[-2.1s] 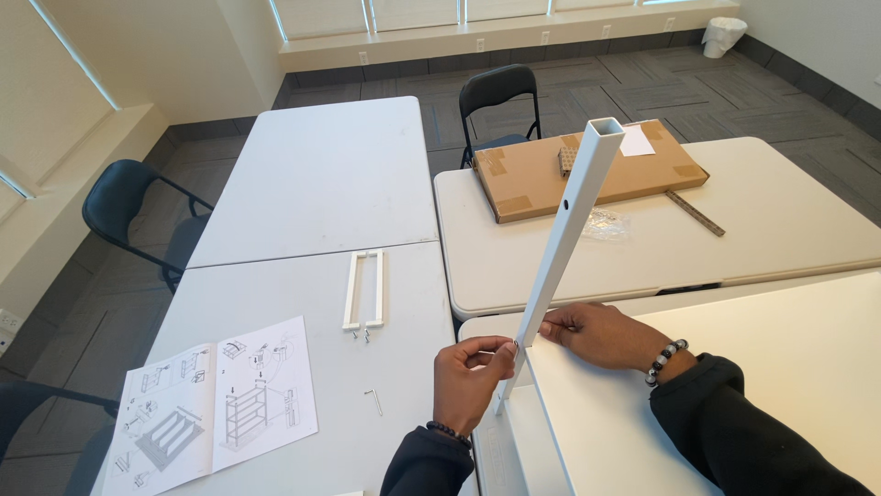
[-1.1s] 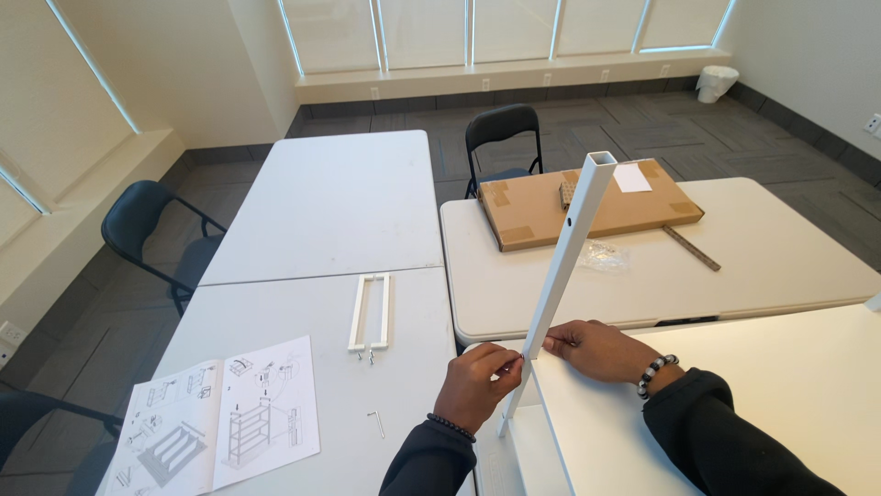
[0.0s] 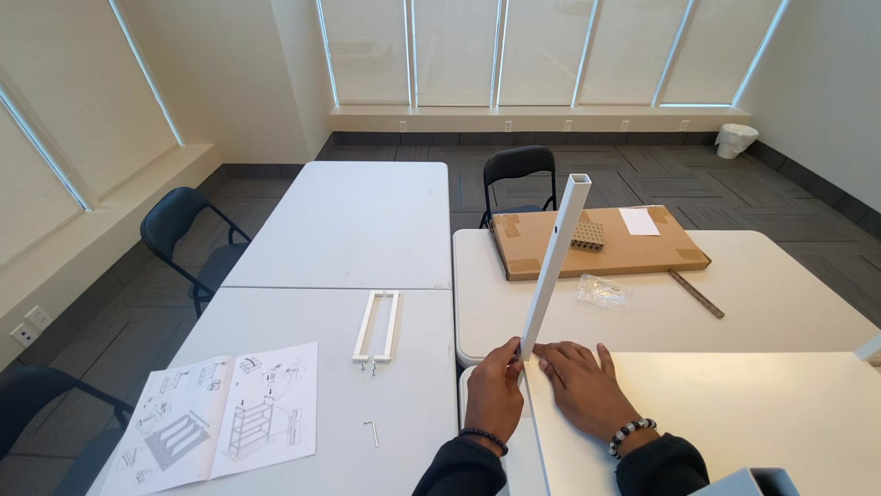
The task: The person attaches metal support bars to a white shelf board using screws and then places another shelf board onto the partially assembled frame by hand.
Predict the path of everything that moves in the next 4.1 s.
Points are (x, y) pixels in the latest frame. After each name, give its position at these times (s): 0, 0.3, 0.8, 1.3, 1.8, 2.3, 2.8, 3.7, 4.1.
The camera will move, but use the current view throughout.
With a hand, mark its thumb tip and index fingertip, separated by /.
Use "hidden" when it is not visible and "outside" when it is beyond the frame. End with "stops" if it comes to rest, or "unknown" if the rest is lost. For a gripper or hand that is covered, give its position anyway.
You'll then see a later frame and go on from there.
white shelf board: outside outside outside outside outside outside outside outside (145, 493)
left hand: (509, 370)/(526, 346) (541, 410)/(525, 365) (527, 450)/(530, 439) outside outside outside outside (203, 440)/(194, 451) (134, 412)/(100, 454)
right hand: (545, 363)/(533, 353) (540, 364)/(527, 353) (548, 378)/(537, 373) outside outside outside outside outside/(318, 458) outside/(327, 495)

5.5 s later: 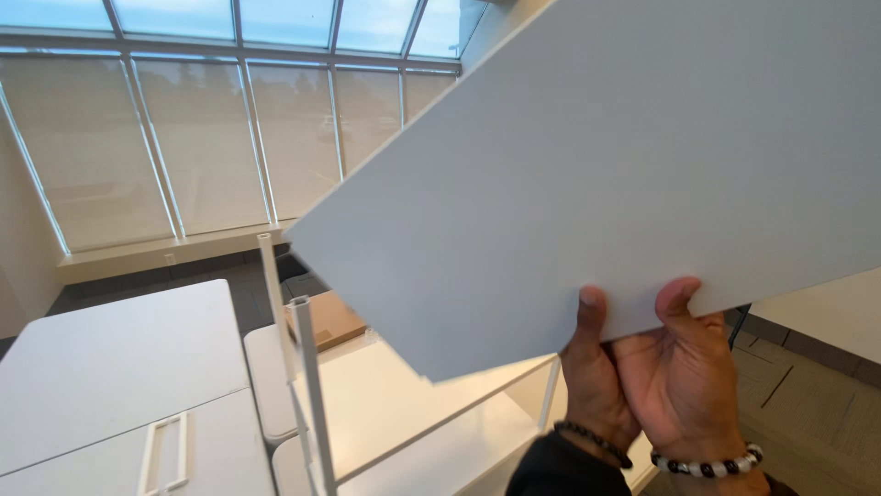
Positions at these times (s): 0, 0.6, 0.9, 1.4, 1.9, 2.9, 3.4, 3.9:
white shelf board: (619, 179) (460, 151) (406, 156) (430, 231) (453, 266) (434, 295) (429, 331) (429, 359)
left hand: (576, 301)/(591, 267) (444, 215)/(420, 205) (408, 223)/(376, 214) (440, 271)/(403, 270) (450, 303)/(414, 308) (441, 323)/(412, 330) (439, 352)/(431, 366) (452, 368)/(437, 398)
right hand: (670, 288)/(672, 272) (481, 218)/(479, 199) (442, 220)/(430, 205) (466, 274)/(455, 257) (479, 306)/(474, 287) (469, 325)/(467, 312) (464, 357)/(463, 345) (458, 376)/(457, 376)

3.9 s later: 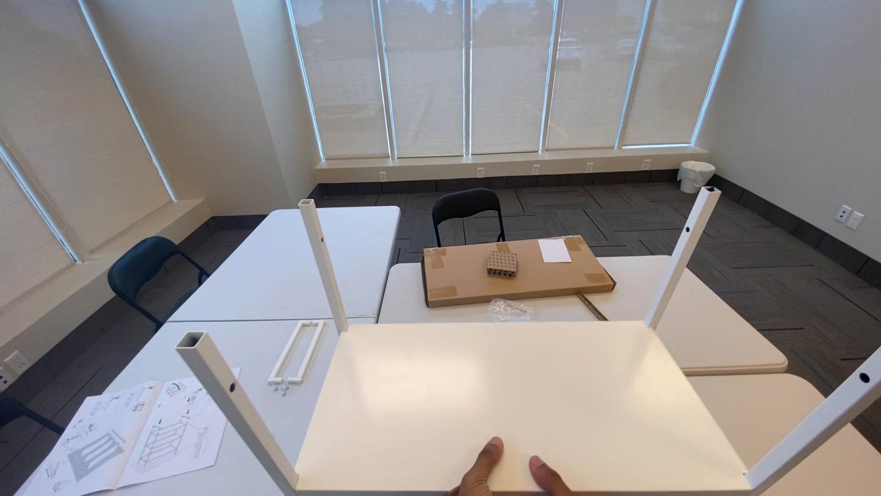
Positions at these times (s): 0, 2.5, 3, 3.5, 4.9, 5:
white shelf board: (507, 402) (515, 420) stops
small metal screw: hidden (691, 425) (691, 425) (691, 425) (824, 470) (869, 465)
left hand: (518, 443)/(486, 470) outside outside outside/(663, 487) outside outside
right hand: (532, 450)/(537, 443) outside outside (708, 459)/(690, 442) (815, 477)/(804, 459) (856, 473)/(841, 446)

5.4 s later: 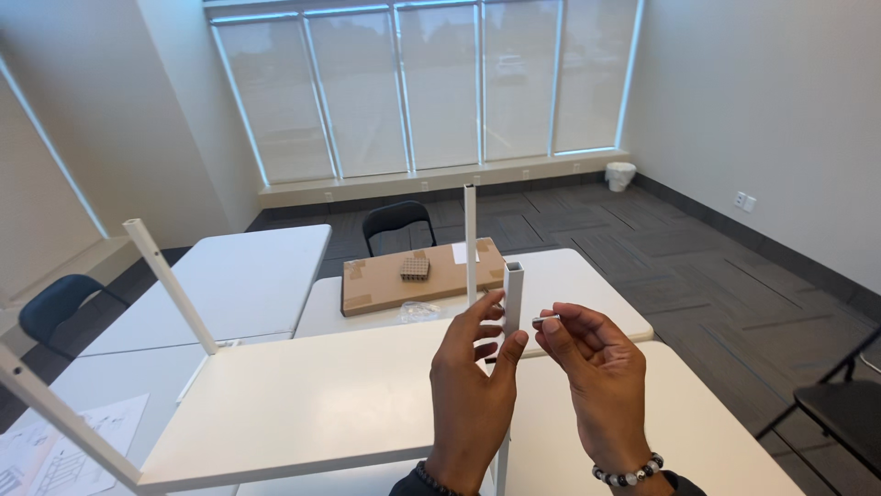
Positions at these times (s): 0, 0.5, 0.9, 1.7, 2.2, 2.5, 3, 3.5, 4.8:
small metal screw: (545, 321) (528, 308) (525, 310) (518, 309) stops
left hand: (522, 335)/(501, 296) (517, 326)/(506, 293) (518, 324)/(507, 295) (507, 347)/(491, 318) (387, 387)/(390, 388) (388, 359)/(385, 339) (477, 429)/(485, 419) (495, 443)/(492, 436) (394, 369)/(394, 349)
right hand: (548, 328)/(553, 311) (529, 317)/(529, 302) (529, 324)/(526, 299) (550, 342)/(553, 328) outside (387, 460)/(393, 444) (522, 463)/(529, 455) (499, 462)/(501, 449) unknown

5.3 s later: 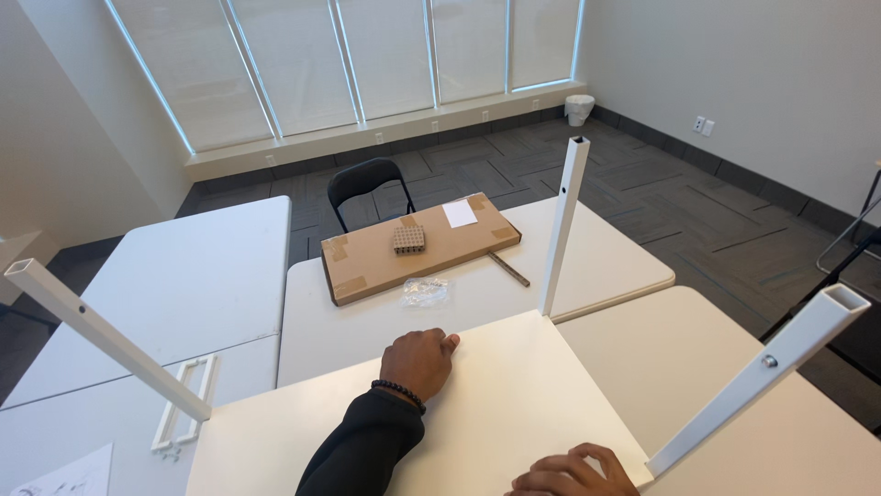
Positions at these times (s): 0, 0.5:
white shelf board: (413, 427) (435, 390)
left hand: (454, 337)/(438, 357) (448, 299)/(427, 326)
right hand: (528, 487)/(510, 486) (520, 470)/(500, 437)

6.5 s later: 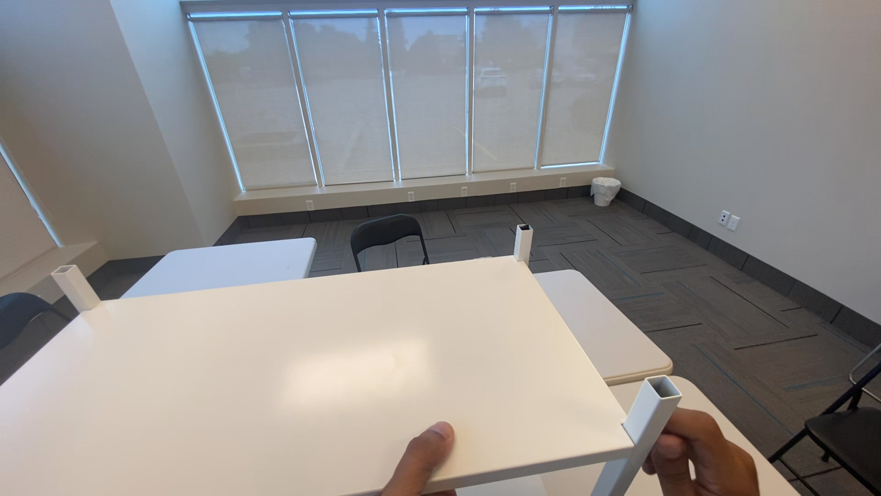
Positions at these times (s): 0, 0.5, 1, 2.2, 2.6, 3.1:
right hand: (672, 430)/(641, 437) (666, 434)/(639, 425) (661, 423)/(648, 407) (645, 416)/(615, 430) (639, 394)/(614, 439) (636, 416)/(609, 425)

